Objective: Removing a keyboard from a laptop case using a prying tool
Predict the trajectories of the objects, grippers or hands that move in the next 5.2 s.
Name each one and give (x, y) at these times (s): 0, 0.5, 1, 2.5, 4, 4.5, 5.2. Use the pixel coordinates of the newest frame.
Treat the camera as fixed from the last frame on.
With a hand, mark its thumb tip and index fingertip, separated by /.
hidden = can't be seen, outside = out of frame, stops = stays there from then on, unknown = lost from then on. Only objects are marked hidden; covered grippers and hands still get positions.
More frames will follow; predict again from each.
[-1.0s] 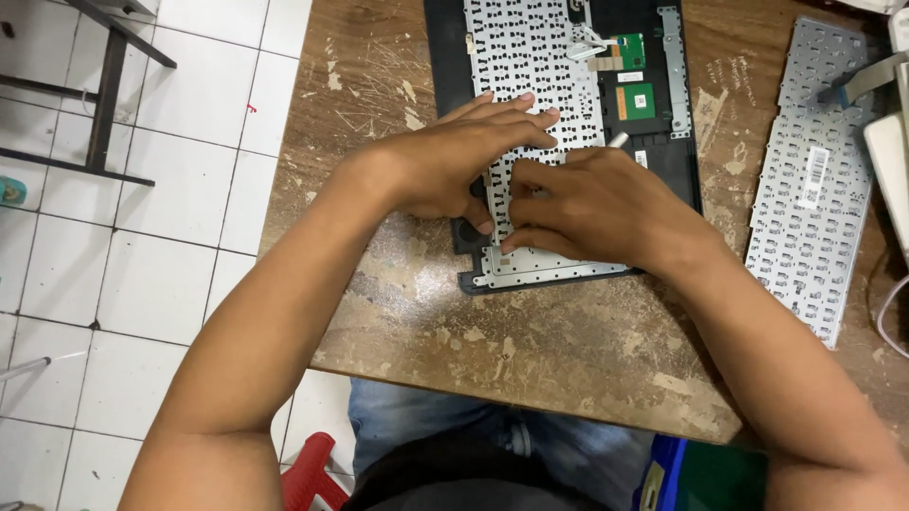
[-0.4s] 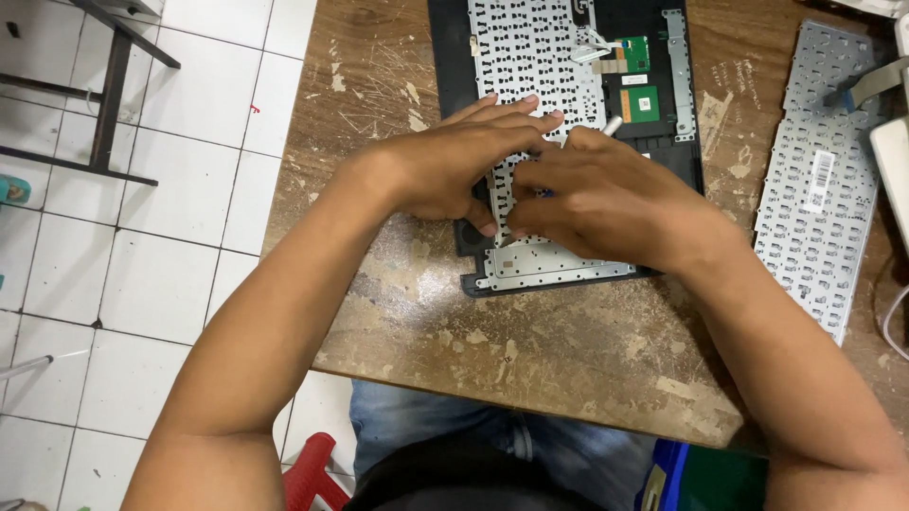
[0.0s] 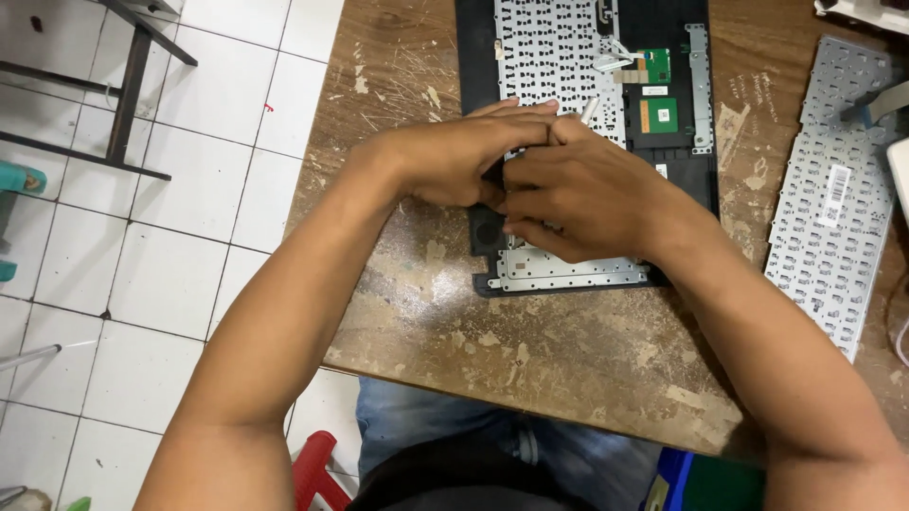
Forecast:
black laptop case with silver keyboard backplate: (589, 114) (590, 115) (589, 126) (604, 142) (599, 182) (599, 182) (609, 192)
blue and white prying tool: (585, 116) (569, 121) (564, 131) (549, 140) (538, 174) (534, 169) hidden
left hand: (506, 211)/(565, 138) (474, 185)/(567, 102) (485, 172)/(577, 75) (556, 98)/(572, 113) (548, 101)/(572, 140) (557, 99)/(574, 146) (493, 355)/(475, 264)
right hand: (506, 226)/(519, 219) (503, 212)/(515, 222) (494, 225)/(514, 221) (502, 243)/(503, 237) (487, 283)/(487, 267) (492, 280)/(493, 269) (498, 264)/(520, 241)

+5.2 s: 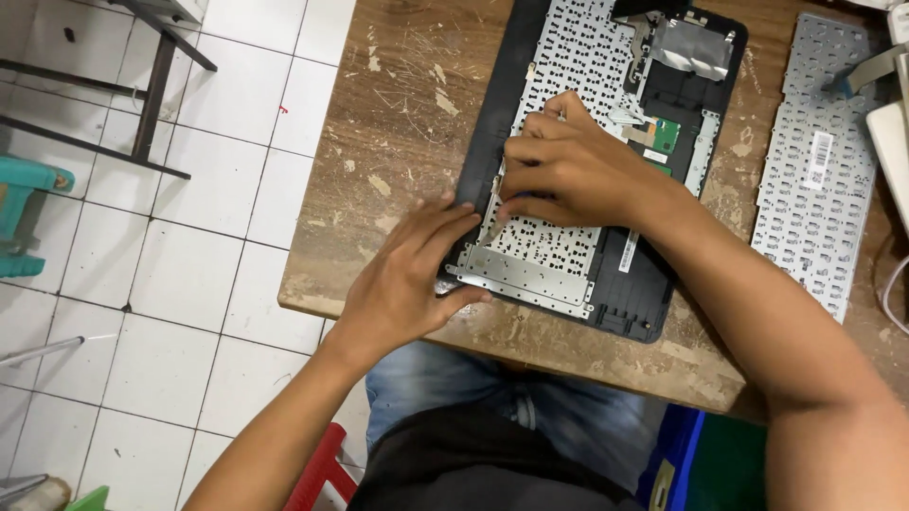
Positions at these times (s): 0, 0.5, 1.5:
left hand: (493, 299)/(476, 216) (486, 300)/(469, 233) (486, 298)/(471, 242)
right hand: (497, 218)/(518, 198) (471, 187)/(523, 195) (473, 227)/(509, 204)

